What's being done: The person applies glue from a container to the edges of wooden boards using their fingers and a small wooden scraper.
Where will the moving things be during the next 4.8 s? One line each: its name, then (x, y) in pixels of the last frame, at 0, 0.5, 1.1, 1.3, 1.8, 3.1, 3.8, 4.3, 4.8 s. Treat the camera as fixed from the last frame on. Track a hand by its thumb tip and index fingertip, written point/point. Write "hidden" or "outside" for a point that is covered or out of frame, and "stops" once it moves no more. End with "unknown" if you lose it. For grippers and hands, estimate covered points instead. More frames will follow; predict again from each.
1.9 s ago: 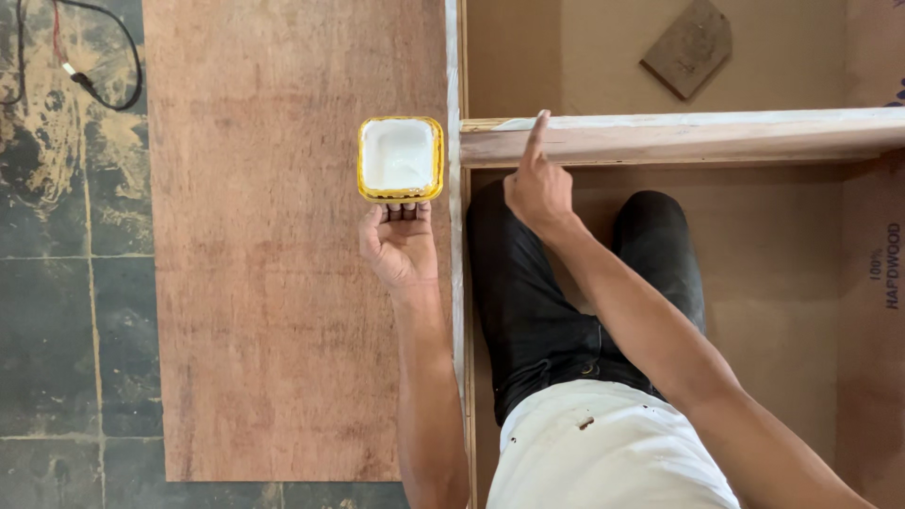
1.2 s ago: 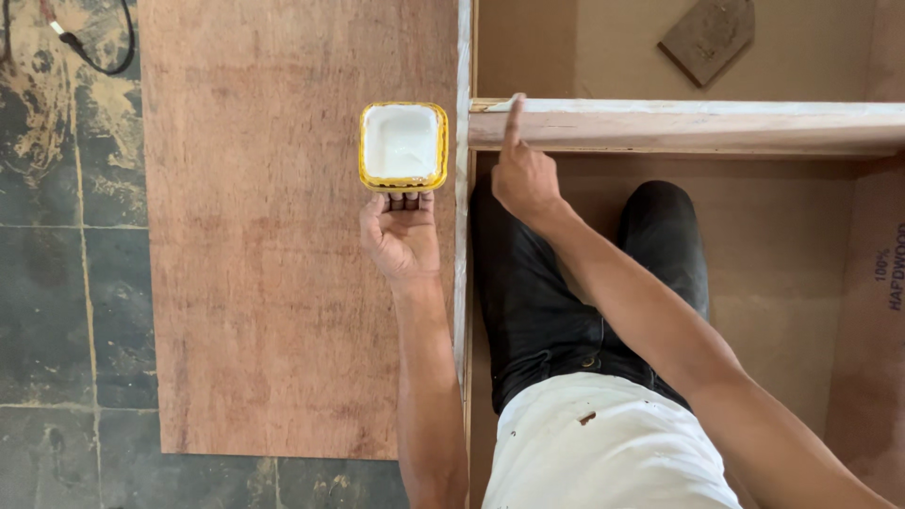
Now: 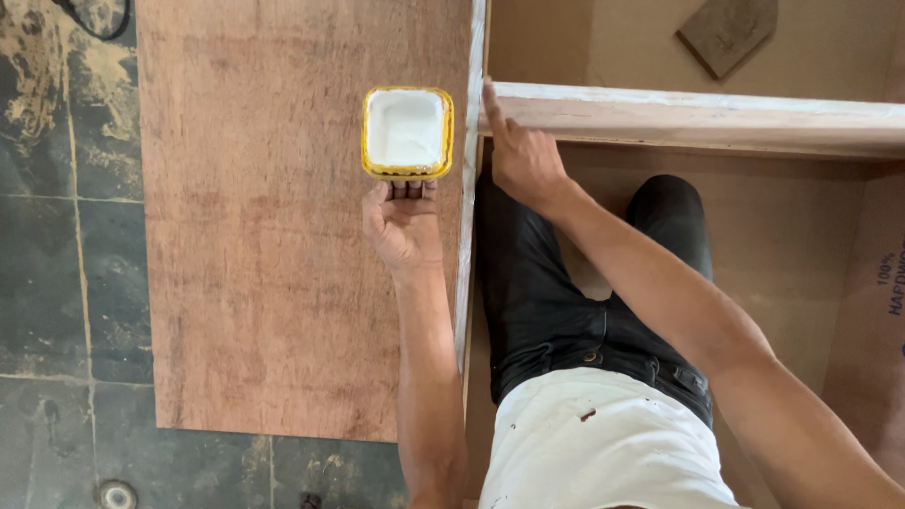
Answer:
yellow square glue container: (407, 131) (414, 134) (435, 127) (437, 124) (450, 121) outside hidden hidden hidden
left hand: (378, 187)/(386, 170) (386, 186)/(393, 165) (405, 175)/(412, 169) (407, 176)/(413, 170) (413, 171)/(422, 153) outside unknown
right hand: (507, 148)/(494, 80) (515, 138)/(513, 69) (591, 143)/(621, 71) (556, 168)/(578, 101) (660, 163)/(724, 111) outside unknown

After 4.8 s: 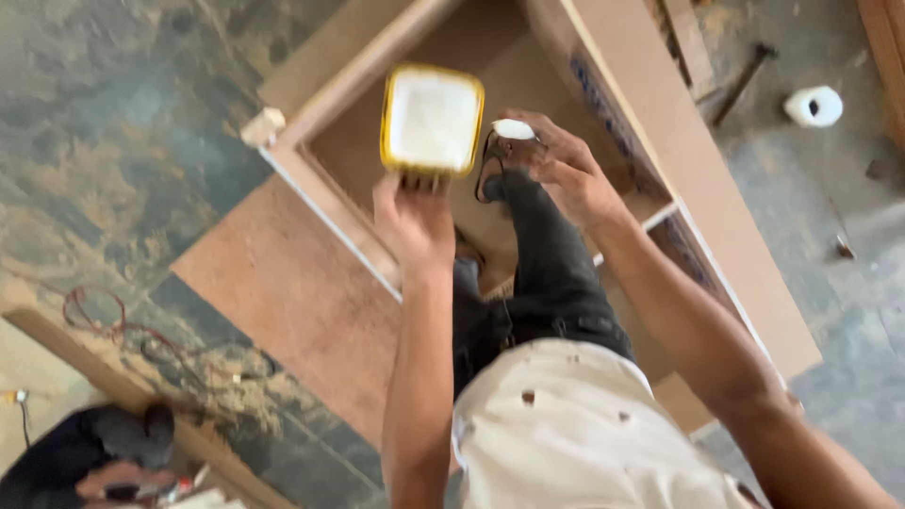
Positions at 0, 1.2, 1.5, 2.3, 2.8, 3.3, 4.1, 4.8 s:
yellow square glue container: (431, 122) (443, 56) (440, 60) (431, 67) (428, 67) (421, 62) (446, 54) (444, 52)
left hand: (390, 171)/(409, 166) (420, 70)/(429, 60) (417, 75)/(425, 65) (410, 84)/(417, 73) (408, 85)/(414, 76) (406, 84)/(406, 83) (425, 73)/(428, 67) (419, 70)/(429, 61)
right hand: (541, 177)/(537, 168) outside outside (500, 5)/outside outside (423, 104)/(417, 64) (486, 41)/(485, 14) (478, 12)/outside

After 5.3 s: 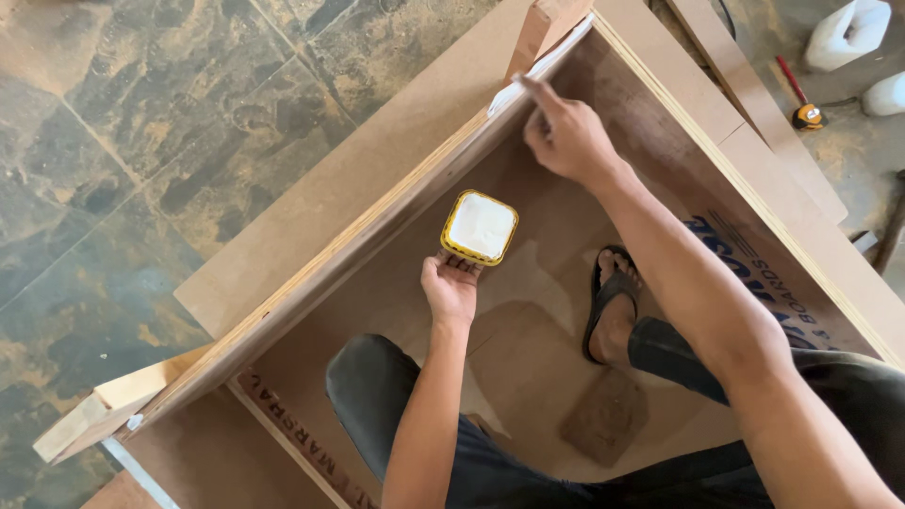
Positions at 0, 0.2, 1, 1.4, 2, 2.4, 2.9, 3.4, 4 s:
yellow square glue container: (479, 229) (483, 230) (483, 233) (468, 237) (447, 253) (438, 264) (429, 268) (413, 276) (392, 291)
left hand: (437, 254)/(455, 241) (441, 256)/(458, 240) (444, 253)/(457, 242) (431, 263)/(440, 254) (405, 282)/(419, 272) (400, 291)/(410, 280) (392, 300)/(404, 283) (377, 313)/(389, 293) (364, 328)/(371, 312)
right hand: (534, 129)/(519, 72) (551, 124)/(537, 60) (537, 149)/(512, 94) (517, 154)/(502, 89) (500, 167)/(481, 102) (495, 182)/(473, 128) (465, 204)/(447, 145) (443, 210)/(412, 152) (423, 228)/(387, 177)

